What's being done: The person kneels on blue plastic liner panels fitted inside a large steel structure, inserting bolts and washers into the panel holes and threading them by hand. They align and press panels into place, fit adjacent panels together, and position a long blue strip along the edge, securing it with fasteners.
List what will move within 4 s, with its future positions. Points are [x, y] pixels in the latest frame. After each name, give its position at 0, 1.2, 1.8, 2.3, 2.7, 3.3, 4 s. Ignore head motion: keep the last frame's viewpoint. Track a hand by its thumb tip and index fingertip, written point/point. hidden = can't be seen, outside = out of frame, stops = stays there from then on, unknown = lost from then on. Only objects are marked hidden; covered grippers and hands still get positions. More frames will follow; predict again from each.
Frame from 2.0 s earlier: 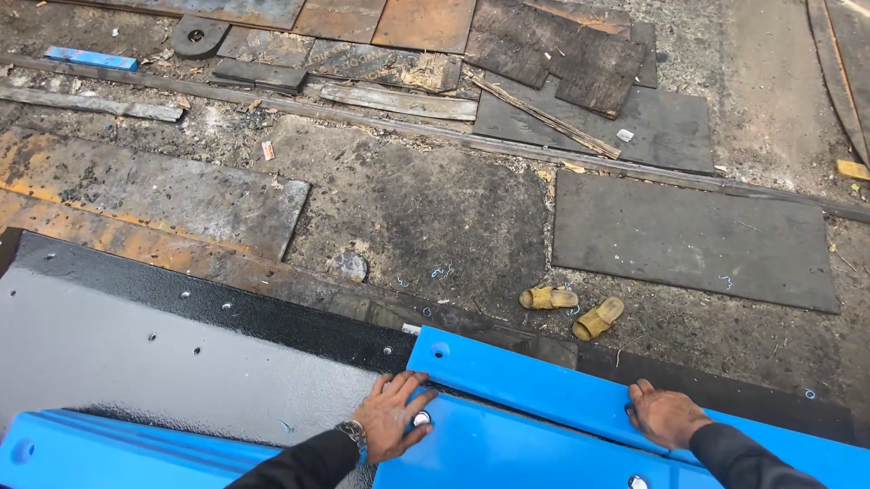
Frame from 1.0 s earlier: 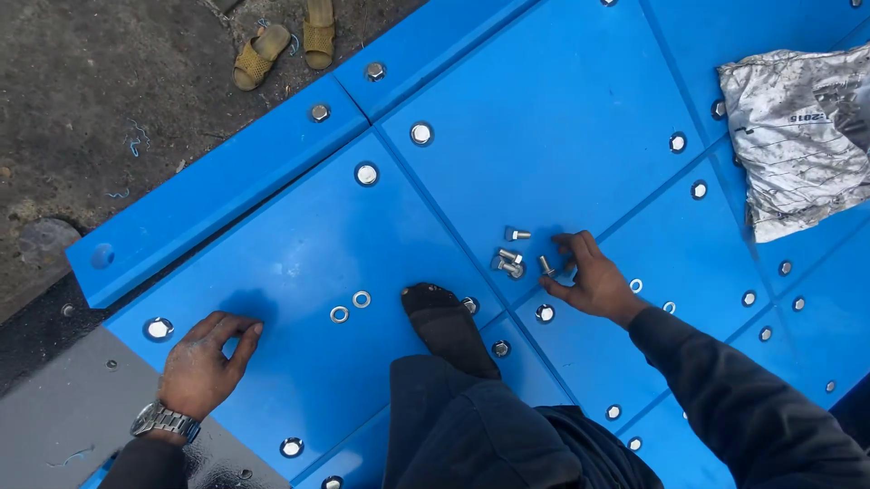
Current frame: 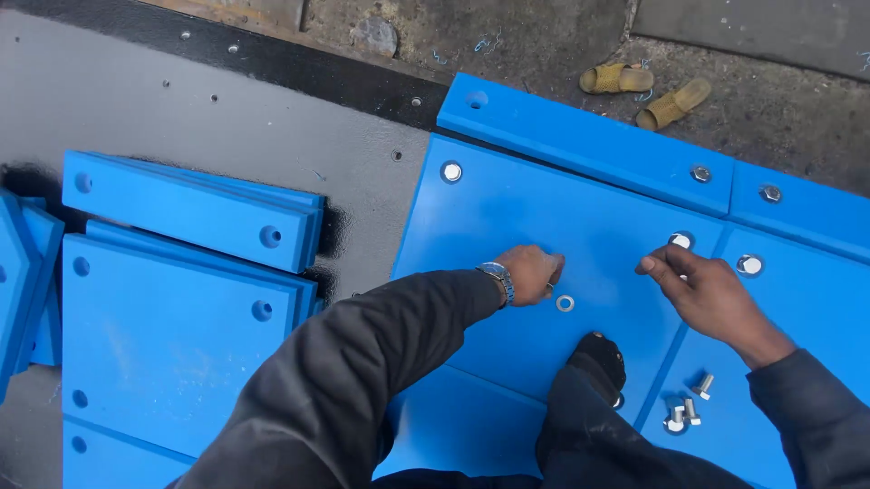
short blue plastic strip with two holes: [183, 211] [252, 284] [323, 161] [333, 126] [340, 118] [348, 119] [355, 120]
long blue plastic strip: [585, 145] [585, 145] [585, 145] [564, 175] [570, 134] [566, 119] [576, 128]
steel washer: [549, 288] [698, 183] [527, 191] [497, 166] [495, 165] [497, 166] hidden
left hand: [547, 293]/[552, 279] [249, 310]/[292, 247] [329, 205]/[367, 142] [358, 199]/[378, 131] [367, 195]/[375, 131] [368, 198]/[381, 133] [374, 195]/[383, 133]
right hand: [646, 270]/[645, 280] [683, 180]/[702, 181] [518, 189]/[528, 189] [490, 162]/[498, 160] [485, 163]/[498, 157] [488, 164]/[499, 160] [526, 158]/[541, 154]

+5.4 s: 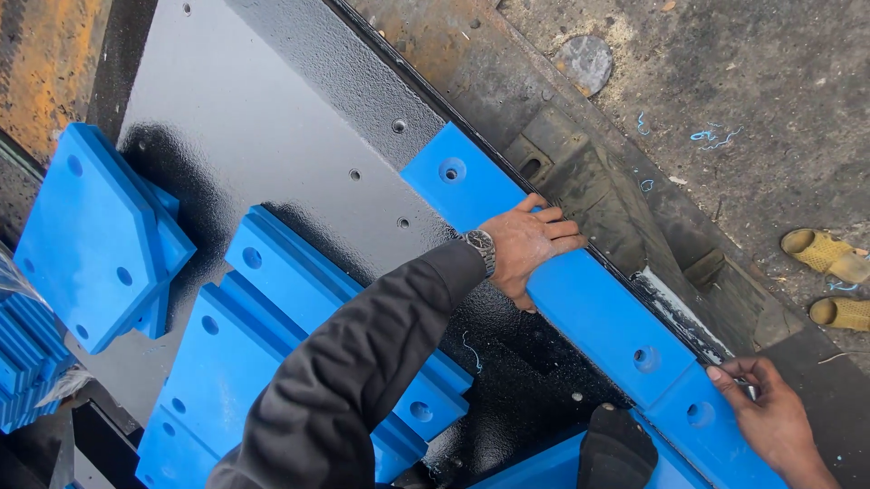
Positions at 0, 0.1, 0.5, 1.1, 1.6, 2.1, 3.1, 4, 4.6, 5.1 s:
short blue plastic strip with two holes: [546, 265] [547, 264] [540, 258] [544, 207] [555, 266] [482, 253] [490, 252] [498, 254] stops
long blue plastic strip: [734, 455] [735, 456] [737, 469] outside outside outside [848, 460] [834, 479] [802, 476] [789, 479]
left hand: [520, 312]/[579, 240] [519, 313]/[580, 242] [516, 308]/[574, 236] [603, 215]/[529, 184] [570, 344]/[606, 256] [465, 313]/[549, 249] [475, 311]/[552, 253] [489, 314]/[556, 251] stops
right hand: [714, 374]/[727, 372] [712, 374]/[726, 373] [710, 376]/[724, 374] [674, 355]/[645, 338] [615, 358]/[607, 332] [649, 315]/[669, 316] [654, 445]/[685, 371] [657, 448]/[691, 377] [655, 441]/[696, 371] [628, 354]/[632, 350]

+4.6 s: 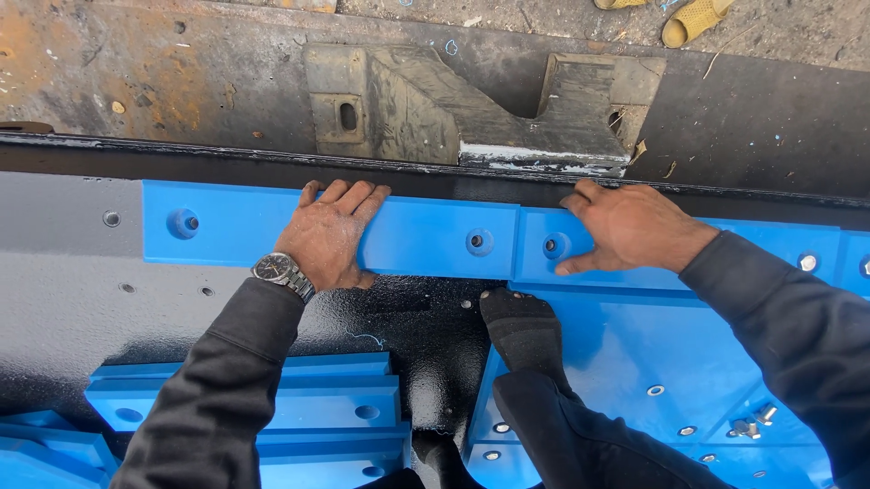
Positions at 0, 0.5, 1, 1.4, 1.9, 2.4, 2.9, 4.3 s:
short blue plastic strip with two holes: [330, 231] [332, 229] [331, 229] [330, 230] [327, 231] [333, 230] [337, 227] [397, 238]
steel hex bolt: hidden hidden hidden [523, 228] [495, 241] [485, 252] [488, 247] hidden
left hand: [366, 286]/[382, 189] [367, 285]/[383, 188] [368, 287]/[385, 190] [371, 288]/[386, 188] [374, 291]/[387, 189] [380, 292]/[392, 190] [384, 289]/[399, 190] [413, 289]/[433, 208]
right hand: [573, 290]/[576, 201] [492, 240]/[496, 233] [480, 258]/[486, 247] [513, 247]/[496, 212] [488, 261]/[488, 239] [495, 272]/[476, 250] [499, 268]/[491, 246] [523, 242]/[547, 225]

